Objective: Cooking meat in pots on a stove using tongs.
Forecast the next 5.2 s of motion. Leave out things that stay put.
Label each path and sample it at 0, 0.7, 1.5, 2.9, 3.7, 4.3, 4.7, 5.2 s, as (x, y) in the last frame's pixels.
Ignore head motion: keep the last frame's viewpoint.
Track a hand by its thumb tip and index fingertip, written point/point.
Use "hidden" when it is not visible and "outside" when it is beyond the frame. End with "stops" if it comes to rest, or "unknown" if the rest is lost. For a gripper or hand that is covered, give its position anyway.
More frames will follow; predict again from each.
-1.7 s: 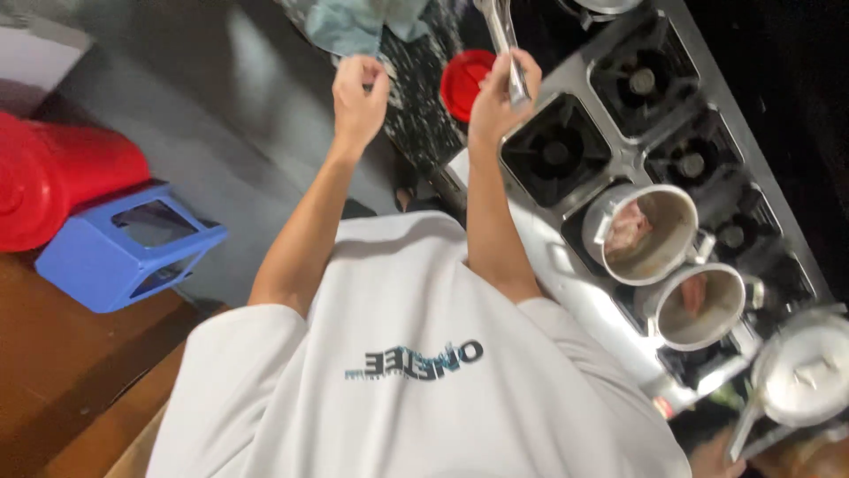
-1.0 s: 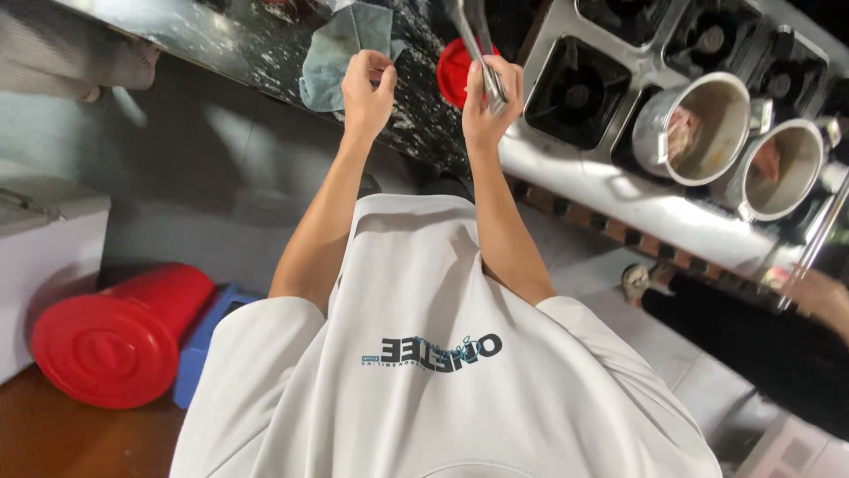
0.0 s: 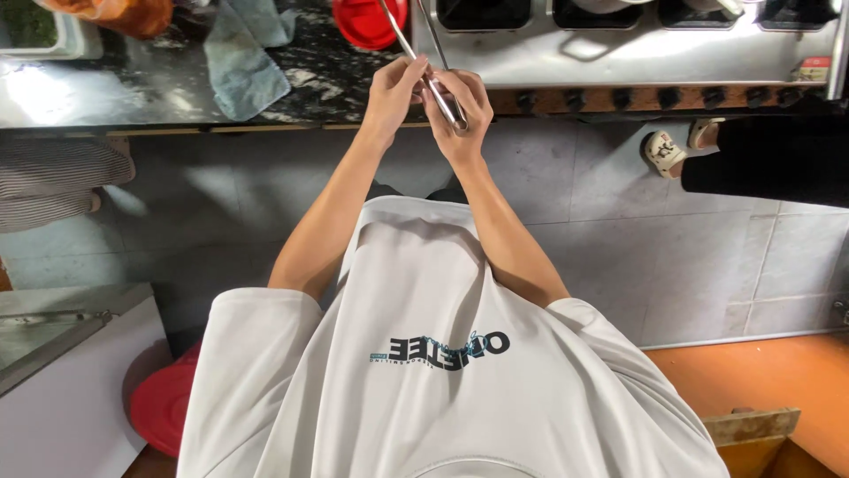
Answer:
metal tongs: (430, 64) (643, 50) outside outside outside (575, 102) (542, 131) (654, 35)
left hand: (421, 59)/(431, 75) (569, 32)/(563, 38) outside outside (627, 11)/(627, 5) (501, 110)/(497, 108) (476, 141)/(473, 139) (513, 107)/(509, 105)
right hand: (427, 90)/(439, 73) (635, 65)/(651, 47) outside outside (716, 0)/outside (575, 113)/(590, 89) (535, 143)/(550, 123) (646, 54)/(652, 30)

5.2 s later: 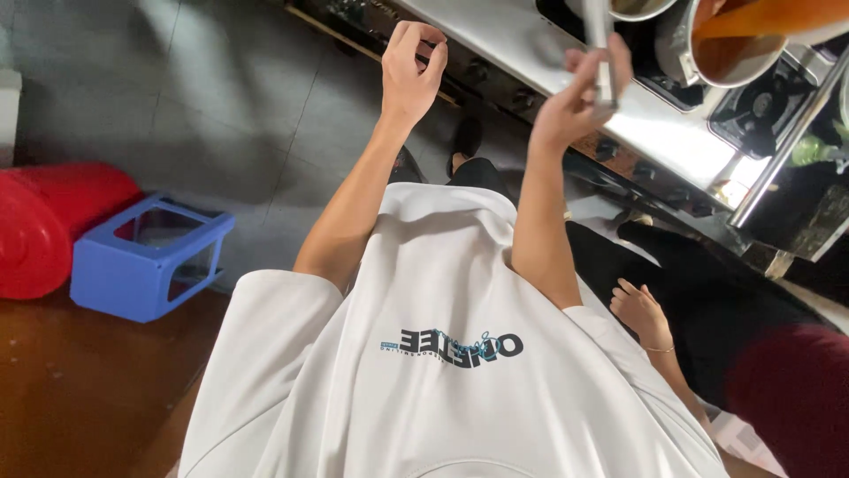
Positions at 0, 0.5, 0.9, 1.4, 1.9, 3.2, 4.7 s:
metal tongs: (600, 40) outside outside outside (660, 95) (585, 202) (618, 21)
left hand: (441, 43)/(439, 39) (498, 1)/outside outside outside (530, 65)/(528, 66) (581, 215)/(586, 211) (560, 53)/(556, 55)
right hand: (583, 55)/(601, 36) (637, 12)/outside outside (663, 16)/(616, 29) (676, 126)/(673, 95) (622, 223)/(588, 212) (613, 69)/(597, 71)

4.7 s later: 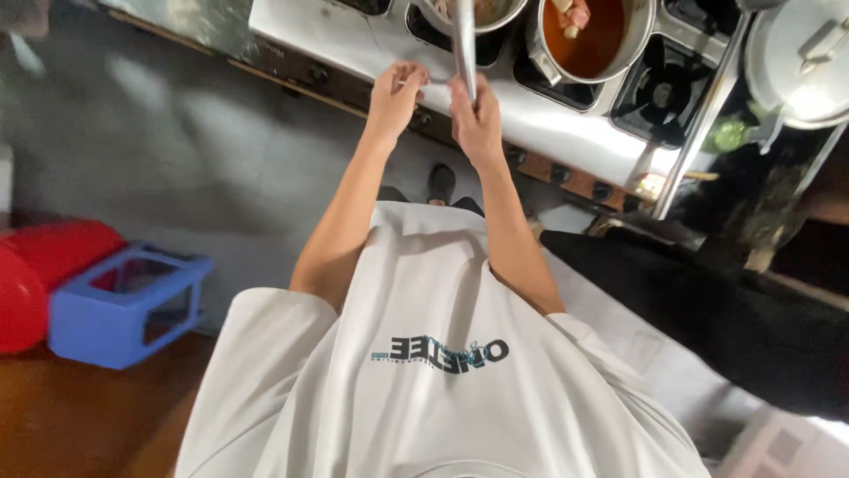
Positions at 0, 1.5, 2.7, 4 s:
metal tongs: (464, 37) (384, 27) (374, 57) (468, 147)
left hand: (424, 73)/(427, 75) (388, 41)/(400, 48) (381, 72)/(395, 83) (404, 152)/(409, 155)
right hand: (470, 82)/(463, 85) (427, 72)/(431, 67) (365, 92)/(376, 85) (465, 172)/(476, 159)

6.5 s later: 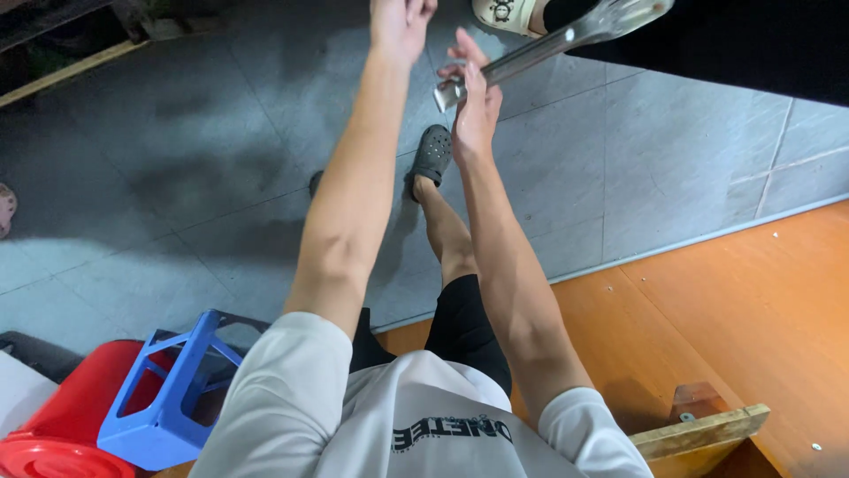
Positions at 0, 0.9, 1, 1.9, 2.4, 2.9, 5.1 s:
metal tongs: (550, 46) (487, 99) (506, 91) (489, 92) (482, 87) (479, 98) (479, 88)
teal gas cylinder: hidden (403, 65) (402, 72) (402, 70) (398, 79) (397, 88) (405, 82)
right hand: (472, 63)/(464, 32) (418, 142)/(418, 121) (429, 131)/(431, 117) (412, 109)/(419, 111) (412, 103)/(417, 104) (411, 108)/(416, 111) (417, 99)/(424, 108)

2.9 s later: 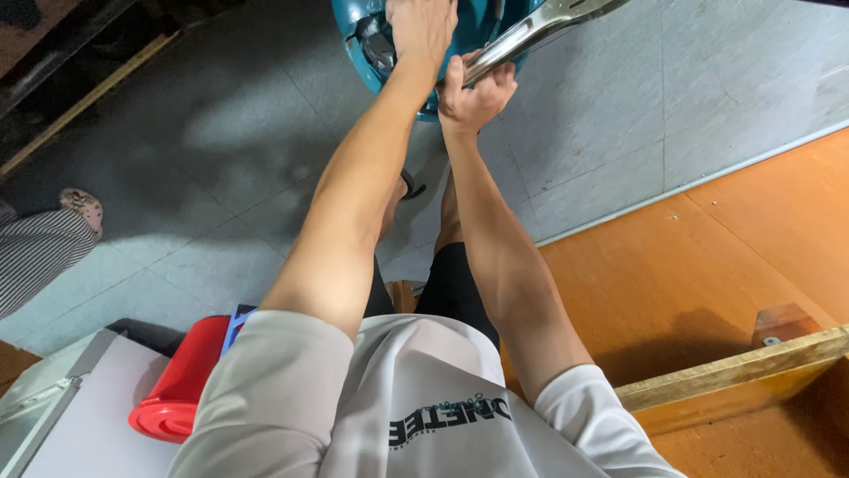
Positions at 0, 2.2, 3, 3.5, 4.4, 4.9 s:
metal tongs: (528, 32) (527, 19) (535, 13) (548, 4) (144, 188) (169, 110)
teal gas cylinder: (431, 37) (438, 31) (444, 26) (445, 16) outside outside
left hand: outside/(431, 11) (444, 8)/outside (452, 14)/outside (459, 22)/(437, 10) (227, 266)/(229, 240) (203, 241)/(110, 190)
right hand: (452, 58)/(458, 60) (458, 46)/(467, 55) (466, 42)/(475, 54) (466, 38)/(481, 44) (224, 289)/(227, 261) (212, 242)/(187, 200)

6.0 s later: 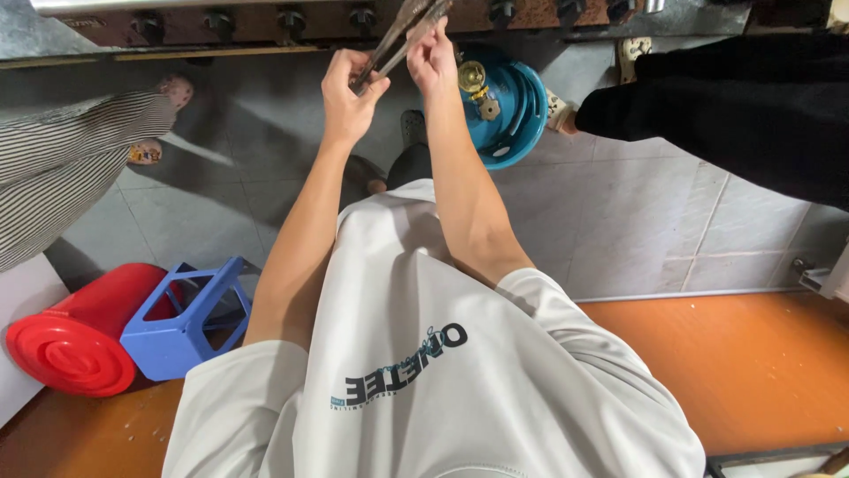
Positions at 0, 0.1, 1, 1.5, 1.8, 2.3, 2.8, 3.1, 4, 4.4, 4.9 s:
metal tongs: (401, 40) (394, 43) (371, 46) (381, 40) (382, 43) (308, 85) (240, 52) (219, 25) (224, 30) (243, 56) (272, 76)
left hand: (387, 82)/(371, 67) (384, 80)/(365, 67) (373, 78)/(353, 60) (376, 70)/(358, 53) (379, 74)/(361, 53) (316, 117)/(294, 100) (248, 89)/(223, 81) (223, 67)/(195, 51) (221, 61)/(195, 35) (230, 85)/(206, 63) (265, 117)/(244, 93)

